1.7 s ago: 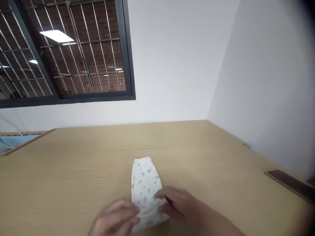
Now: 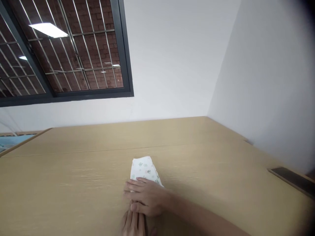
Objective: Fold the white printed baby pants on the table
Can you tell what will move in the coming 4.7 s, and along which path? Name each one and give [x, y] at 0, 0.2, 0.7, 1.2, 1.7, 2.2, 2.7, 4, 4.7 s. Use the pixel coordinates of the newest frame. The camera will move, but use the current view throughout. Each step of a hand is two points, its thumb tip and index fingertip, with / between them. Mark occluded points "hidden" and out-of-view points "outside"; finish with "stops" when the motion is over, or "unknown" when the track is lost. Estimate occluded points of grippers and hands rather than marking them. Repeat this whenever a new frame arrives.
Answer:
white printed baby pants: [146, 177] [146, 177] [146, 177] [145, 181] [144, 172] [142, 166] [143, 166] [143, 166] [143, 161]
left hand: [148, 220]/[143, 209] [147, 219]/[142, 204] [143, 216]/[142, 203] [134, 202]/[140, 199] [132, 173]/[131, 179] [134, 167]/[131, 163] [139, 160]/[135, 151] [151, 180]/[142, 161] [134, 165]/[140, 160]
right hand: [133, 209]/[123, 196] [135, 189]/[128, 177] [140, 168]/[136, 156] [159, 208]/[151, 183] [154, 186]/[150, 173] [150, 159]/[152, 162] [144, 164]/[141, 152] [149, 165]/[146, 157] [152, 164]/[147, 161]

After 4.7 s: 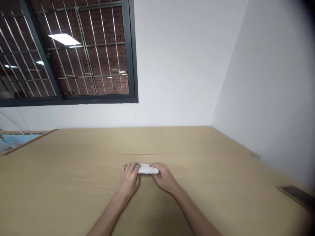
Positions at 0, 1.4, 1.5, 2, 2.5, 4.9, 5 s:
white printed baby pants: [145, 169] [154, 174] [154, 174] [154, 174] [156, 179] hidden hidden
left hand: [136, 172]/[142, 167] [165, 213]/[165, 193] [167, 213]/[167, 194] [164, 213]/[157, 190] [146, 182]/[143, 186] unknown
right hand: [153, 173]/[149, 168] [143, 187]/[134, 181] [143, 188]/[135, 183] [149, 173]/[145, 164] [159, 163]/[158, 159] [146, 213]/[135, 213] [165, 196]/[151, 192]

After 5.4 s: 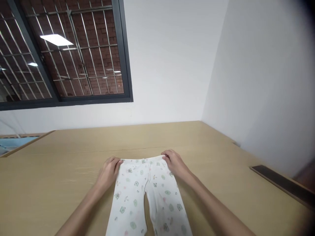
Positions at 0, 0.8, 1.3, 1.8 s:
white printed baby pants: [146, 190] [149, 179] [149, 179] [150, 176]
left hand: [120, 161]/[122, 165] [133, 153]/[131, 153] [135, 152]/[133, 150] [149, 152]/[147, 152]
right hand: [165, 156]/[161, 157] [163, 150]/[161, 151] [162, 148]/[160, 149] [162, 148]/[160, 148]

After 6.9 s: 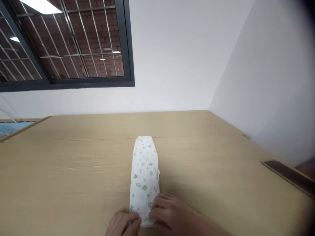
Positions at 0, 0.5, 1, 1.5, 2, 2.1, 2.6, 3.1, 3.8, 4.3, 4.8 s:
white printed baby pants: [145, 180] [147, 181] [149, 184] [148, 170] [150, 170] [148, 167] [148, 167] [148, 167] [149, 170] [148, 164] [147, 155]

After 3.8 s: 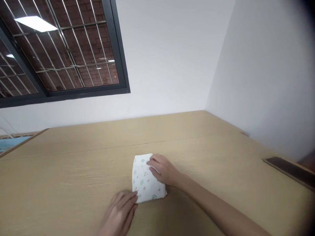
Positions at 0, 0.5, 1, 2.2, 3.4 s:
white printed baby pants: [147, 179] [147, 173] [145, 163] [144, 163] [148, 166]
left hand: [135, 205]/[140, 198] [131, 181]/[136, 180] [138, 162]/[133, 163] [146, 169]/[136, 156] [140, 165]/[139, 157]
right hand: [152, 167]/[148, 166] [163, 189]/[153, 179] [153, 156]/[155, 159] [149, 166]/[148, 153] [153, 152]/[155, 149]

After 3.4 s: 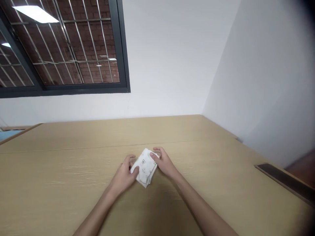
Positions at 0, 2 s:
left hand: [137, 166]/[136, 158] [141, 170]/[134, 176]
right hand: [151, 153]/[153, 150] [146, 164]/[148, 153]

